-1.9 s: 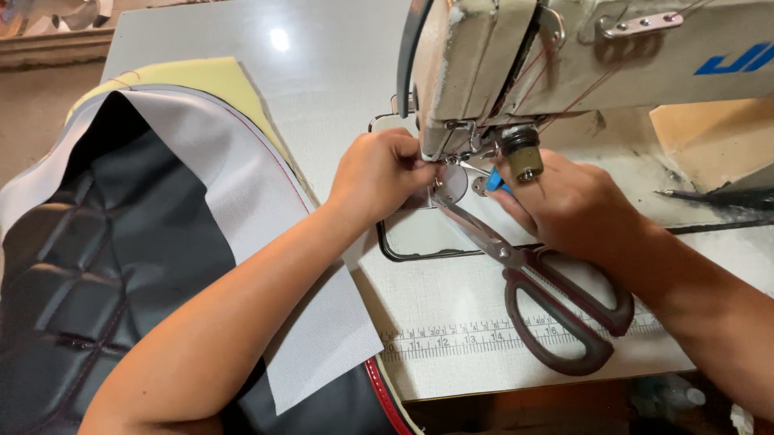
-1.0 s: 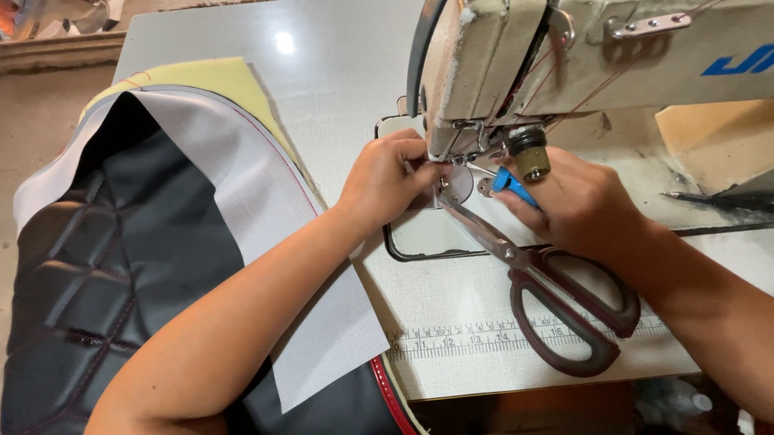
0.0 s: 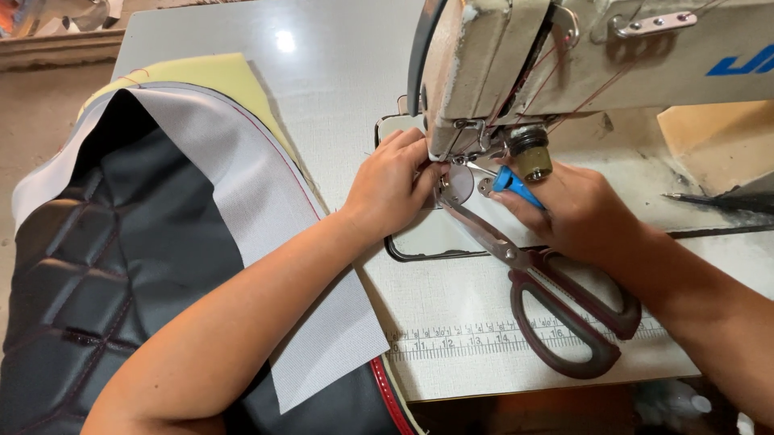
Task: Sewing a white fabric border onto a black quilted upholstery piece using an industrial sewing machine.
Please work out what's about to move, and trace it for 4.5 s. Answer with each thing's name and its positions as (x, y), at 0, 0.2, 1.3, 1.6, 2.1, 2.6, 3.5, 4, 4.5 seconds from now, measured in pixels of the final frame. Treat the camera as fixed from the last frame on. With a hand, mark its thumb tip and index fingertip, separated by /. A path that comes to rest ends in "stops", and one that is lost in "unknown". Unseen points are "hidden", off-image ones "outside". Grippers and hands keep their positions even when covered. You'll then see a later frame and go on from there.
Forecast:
left hand: (442, 165)/(441, 163) (443, 166)/(434, 170) (443, 166)/(432, 176) (442, 168)/(426, 176) (402, 119)/(410, 116) (387, 109)/(427, 73) (395, 112)/(439, 79) (400, 115)/(438, 88) (382, 120)/(433, 87)
right hand: (500, 201)/(511, 177) (498, 199)/(500, 174) (497, 164)/(510, 205) (493, 180)/(507, 190) (494, 187)/(499, 176) (489, 200)/(499, 172) (491, 176)/(497, 185) (488, 175)/(499, 185) (488, 182)/(487, 191)

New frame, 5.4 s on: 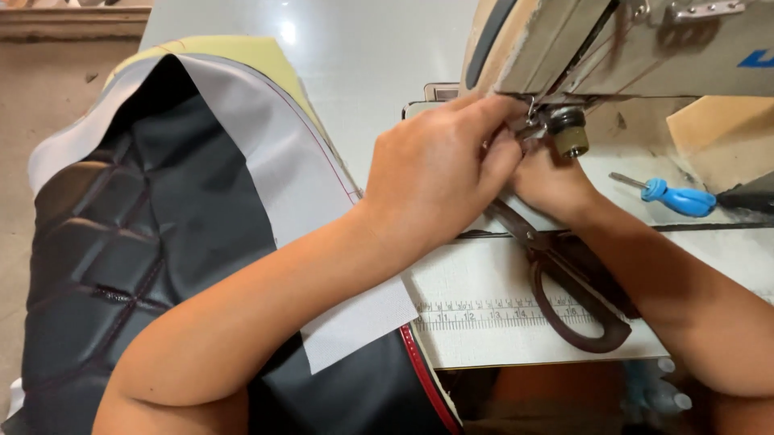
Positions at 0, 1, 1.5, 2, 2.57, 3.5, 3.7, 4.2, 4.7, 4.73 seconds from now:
large dark-handled scissors: (538, 244) (538, 244) (538, 244) (538, 244) (538, 244) (650, 273) (657, 257) stops
black quilted upholstery piece with white border: (206, 224) (206, 224) (206, 224) (206, 224) (206, 224) (211, 302) (253, 325) (288, 327) (298, 258) (295, 255)
left hand: (508, 141)/(519, 118) (566, 175)/(608, 145) (581, 130)/(616, 6) (572, 240)/(548, 211) (434, 196)/(474, 176) (252, 124)/(212, 95) (354, 170)/(341, 136) (453, 203)/(460, 176) (458, 163)/(464, 150) (459, 162)/(464, 149)
right hand: (494, 162)/(498, 158) (527, 130)/(516, 148) (529, 130)/(525, 134) (532, 133)/(535, 126) (495, 200)/(489, 198) (613, 259)/(623, 232) (505, 208)/(505, 183) (484, 231)/(462, 215) (498, 189)/(490, 173) (498, 188)/(491, 172)

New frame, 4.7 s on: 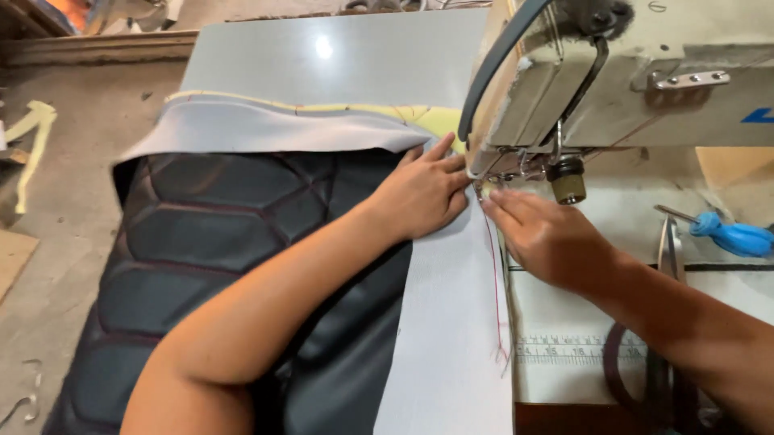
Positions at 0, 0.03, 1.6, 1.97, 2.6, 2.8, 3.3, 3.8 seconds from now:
left hand: (461, 194)/(469, 180) (462, 193)/(469, 179) (434, 262)/(471, 240) (462, 281)/(470, 246) (462, 277)/(473, 243) (466, 273)/(478, 238) (463, 259)/(474, 227) (460, 250)/(474, 224)

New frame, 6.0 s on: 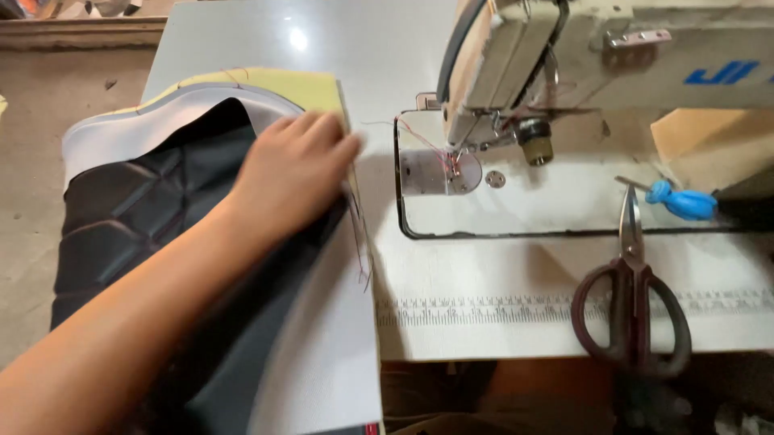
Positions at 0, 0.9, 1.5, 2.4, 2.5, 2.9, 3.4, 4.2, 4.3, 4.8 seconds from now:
blue-handled screwdriver: (670, 197) (524, 194) (515, 179) (511, 182) (513, 173) (512, 171) (511, 167) (515, 177) (514, 178) (515, 165)
black quilted upholstery piece with white border: (218, 260) (225, 237) stops
left hand: (345, 158)/(347, 144) (456, 151)/(446, 157) (448, 151)/(445, 155) (455, 154)/(432, 162) (452, 155)/(444, 160) (456, 156)/(447, 158) (455, 152)/(456, 155) (455, 152)/(442, 161) (451, 150)/(444, 157) (459, 152)/(445, 156)

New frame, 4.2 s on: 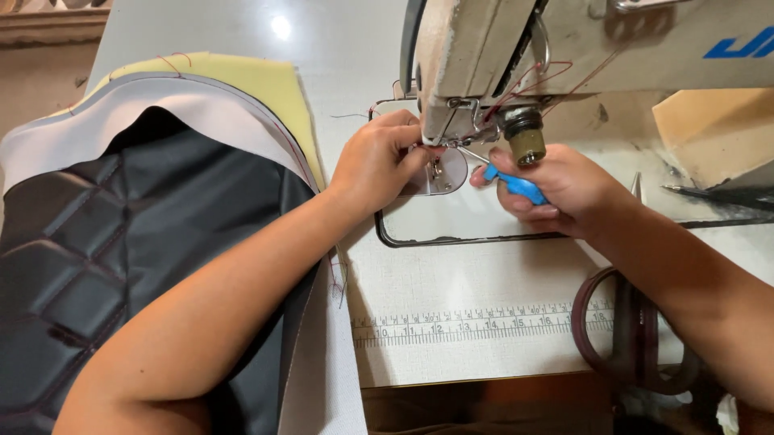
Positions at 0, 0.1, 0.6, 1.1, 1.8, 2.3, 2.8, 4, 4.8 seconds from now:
blue-handled screwdriver: (503, 180) (502, 180) (504, 164) (506, 166) (484, 173) (492, 169) (492, 169) (502, 175) (510, 166)
left hand: (435, 149)/(422, 160) (431, 146)/(424, 155) (440, 149)/(425, 154) (437, 148)/(436, 150) stops
right hand: (479, 140)/(511, 192) (481, 143)/(505, 191) (481, 173)/(490, 161) (487, 177)/(486, 159) (487, 176)/(480, 163) (494, 164)/(494, 158) (491, 169)/(487, 157) (493, 157)/(488, 161) (506, 187)/(536, 185)

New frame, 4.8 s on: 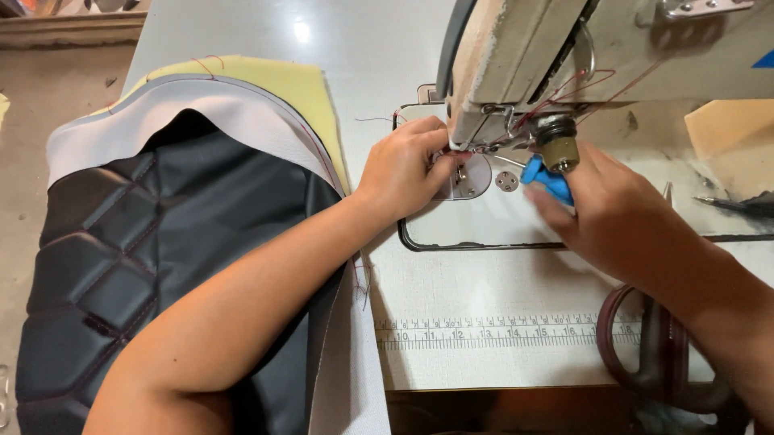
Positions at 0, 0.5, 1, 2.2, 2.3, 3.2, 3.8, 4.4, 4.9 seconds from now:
blue-handled screwdriver: (537, 173) (533, 174) (529, 174) (532, 172) (531, 173) (529, 163) (741, 200) (597, 205) (531, 176)
left hand: (456, 155)/(460, 153) (457, 153)/(460, 153) (459, 154)/(464, 152) (418, 68)/(458, 8) (422, 79)/(471, 18) (423, 69)/(476, 23) (284, 33)/(265, 70) (410, 154)/(427, 139) (383, 144)/(362, 110)
right hand: (532, 194)/(564, 192) (522, 200)/(575, 202) (518, 194)/(565, 198) (507, 182)/(512, 169) (506, 176)/(513, 172) (511, 162)/(514, 175) (753, 208)/(748, 180) (581, 220)/(587, 183) (515, 189)/(532, 193)

